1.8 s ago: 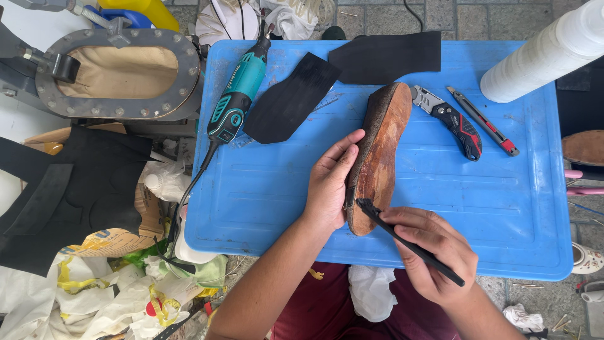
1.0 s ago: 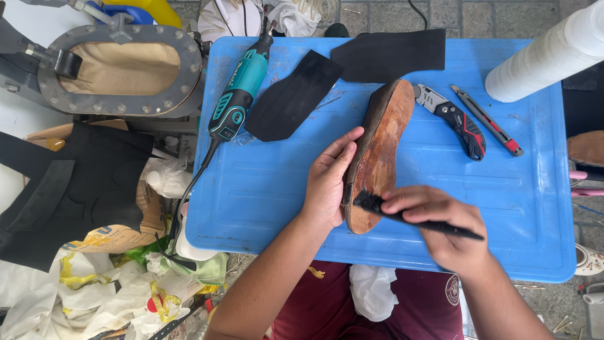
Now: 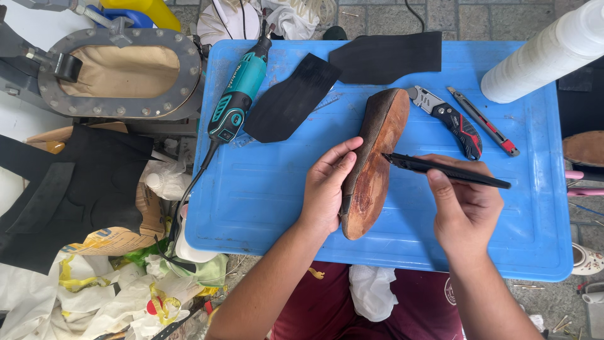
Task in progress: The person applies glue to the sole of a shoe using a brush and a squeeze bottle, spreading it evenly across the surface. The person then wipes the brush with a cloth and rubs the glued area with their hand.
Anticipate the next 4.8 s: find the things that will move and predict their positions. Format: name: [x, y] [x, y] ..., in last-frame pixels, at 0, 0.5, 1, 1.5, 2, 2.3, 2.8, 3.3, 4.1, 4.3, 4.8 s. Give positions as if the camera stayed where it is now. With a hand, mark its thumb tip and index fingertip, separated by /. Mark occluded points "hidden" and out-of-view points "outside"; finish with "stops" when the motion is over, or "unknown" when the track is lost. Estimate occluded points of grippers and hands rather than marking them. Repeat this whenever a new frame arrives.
brown-soled shoe: [375, 162] [371, 163] [371, 162] [370, 163] [373, 163] [370, 163] [370, 164] [369, 164] [360, 163] [360, 163] [354, 162]
black glue brush: [446, 172] [409, 224] [406, 219] [408, 211] [424, 210] [416, 213] [416, 213] [413, 213] [380, 242] [396, 242] [485, 197]
left hand: [352, 155]/[362, 141] [350, 155]/[358, 141] [349, 156]/[358, 142] [348, 155]/[356, 142] [355, 166]/[361, 143] [352, 177]/[354, 147] [345, 203]/[349, 149] [322, 177]/[351, 148] [290, 174]/[340, 146] [292, 174]/[341, 146] [306, 179]/[324, 155]
right hand: [434, 173]/[437, 169] [401, 220]/[406, 213] [393, 219]/[399, 212] [396, 211]/[401, 204] [412, 210]/[416, 203] [405, 215]/[407, 207] [405, 217]/[406, 208] [399, 215]/[404, 205] [373, 239]/[376, 228] [378, 236]/[385, 225] [473, 203]/[486, 187]

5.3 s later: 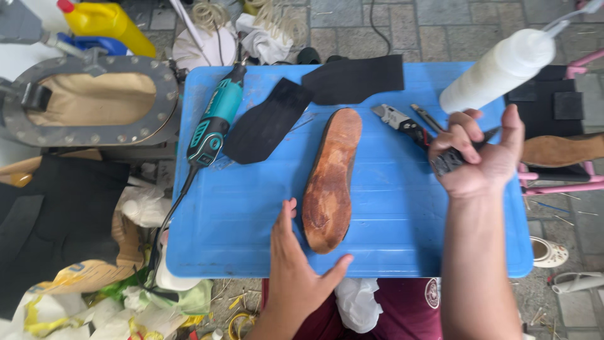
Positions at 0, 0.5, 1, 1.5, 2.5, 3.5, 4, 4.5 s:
brown-soled shoe: [331, 180] [326, 181] [323, 172] stops
black glue brush: [464, 151] [461, 119] [458, 162] [417, 201] [413, 198] [414, 207] [414, 213] [419, 216]
white squeeze bottle: [496, 72] [504, 76] [464, 119] [383, 177] [381, 171] [382, 181] [380, 189] [386, 192]
left hand: [345, 258]/[284, 207] [336, 237]/[282, 190] [333, 228]/[288, 171] [334, 231]/[285, 172] [335, 232]/[287, 173] [336, 232]/[288, 172] [334, 231]/[287, 171] [330, 228]/[282, 173]
right hand: [518, 104]/[482, 118] [531, 112]/[439, 88] [479, 136]/[451, 130] [379, 193]/[391, 161] [375, 185]/[388, 158] [376, 199]/[383, 171] [374, 207]/[382, 175] [380, 211]/[387, 180]

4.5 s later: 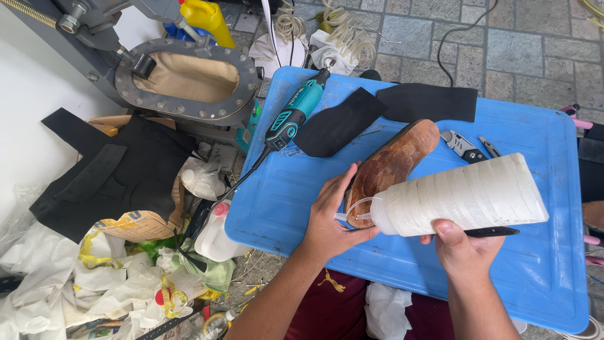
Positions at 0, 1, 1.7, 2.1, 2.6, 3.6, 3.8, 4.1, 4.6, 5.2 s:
brown-soled shoe: [388, 170] [388, 176] [391, 178] [396, 178] stops
black glue brush: [481, 232] [482, 198] [538, 153] [483, 197] [452, 232] [432, 243] [418, 233] [416, 238] [425, 242] [427, 248]
white squeeze bottle: [459, 198] [495, 156] [578, 115] [553, 126] stops
left hand: [382, 228]/[353, 165] [387, 233]/[356, 167] [387, 235]/[360, 171] [392, 235]/[367, 171] [392, 235]/[370, 173] [393, 236]/[372, 172] [395, 235]/[373, 171] [395, 236]/[374, 171] [394, 237]/[374, 171] [391, 232]/[369, 166]
right hand: [442, 219]/[452, 193] [536, 163]/[491, 148] [603, 139]/[514, 132] [526, 175]/[477, 187] [416, 235]/[438, 216] [408, 236]/[415, 222] [398, 225]/[408, 208] [394, 229]/[403, 213] [405, 234]/[409, 219] [404, 238]/[409, 223]

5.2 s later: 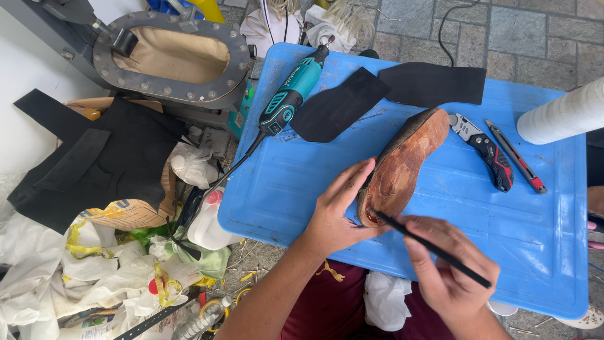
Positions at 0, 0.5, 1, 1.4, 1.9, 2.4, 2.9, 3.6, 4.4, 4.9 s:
black glue brush: [432, 248] [400, 251] [428, 243] [432, 230] [405, 216] [409, 232] [393, 205] [382, 220] [390, 228] [401, 232]
left hand: [392, 229]/[371, 159] [392, 226]/[372, 159] [388, 225]/[368, 157] [386, 228]/[364, 159] [381, 230]/[366, 160] stops
right hand: [407, 237]/[413, 221] [382, 236]/[391, 222] [404, 237]/[407, 224] [409, 231]/[406, 216] [389, 222]/[380, 208] [398, 236]/[387, 219] [377, 211]/[378, 199] [372, 227]/[369, 203] [380, 234]/[369, 211] [398, 243]/[378, 219]

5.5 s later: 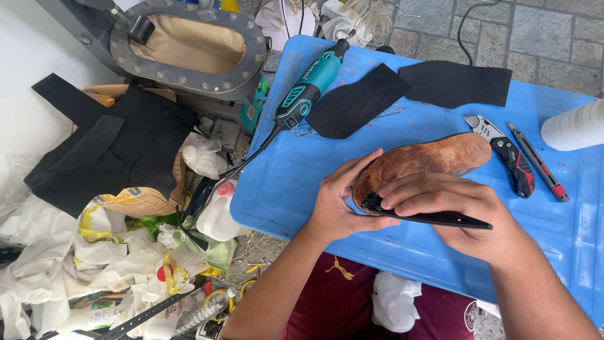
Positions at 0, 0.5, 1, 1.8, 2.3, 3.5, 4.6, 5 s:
black glue brush: [428, 215] [443, 204] [452, 200] [457, 197] [460, 197] [450, 188] [467, 182] [481, 179]
right hand: [409, 220]/[402, 211] [423, 209]/[418, 203] [432, 198]/[429, 199] [431, 199]/[431, 198] [437, 201]/[438, 199] [422, 199]/[427, 186] [444, 186]/[448, 186] [459, 180]/[461, 182]

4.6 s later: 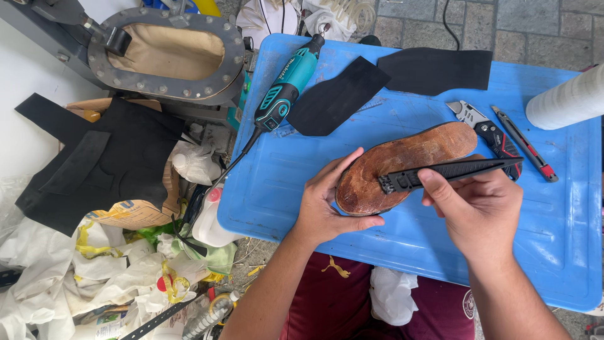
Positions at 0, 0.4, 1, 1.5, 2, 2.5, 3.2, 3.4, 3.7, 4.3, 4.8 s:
brown-soled shoe: [403, 164] [404, 167] [410, 173] [413, 175] [416, 174] [449, 164] [408, 178] [406, 178] stops
black glue brush: [449, 173] [463, 169] [437, 181] [450, 179] [577, 180] [546, 160] [575, 159] [601, 179] [565, 189] [553, 187] [535, 202]
white squeeze bottle: [571, 100] [571, 100] [571, 100] [571, 100] [571, 100] [571, 100] [578, 111] [569, 145] [534, 156] [533, 152] [505, 168]
left hand: [382, 225]/[361, 149] [382, 230]/[363, 152] [379, 229]/[363, 172] [388, 232]/[365, 177] [395, 234]/[367, 171] [455, 237]/[419, 145] [404, 144]/[412, 134] [400, 149]/[406, 135] [399, 146]/[402, 130] [401, 147]/[405, 137] [401, 145]/[404, 136]
right hand: [427, 178]/[432, 178] [442, 172]/[445, 173] [432, 189]/[441, 184] [440, 177]/[449, 168] [570, 181]/[585, 177] outside/[559, 99] outside/[603, 104] [573, 155]/[567, 158] [515, 163]/[534, 155] [505, 159]/[528, 152] [483, 177]/[506, 163]

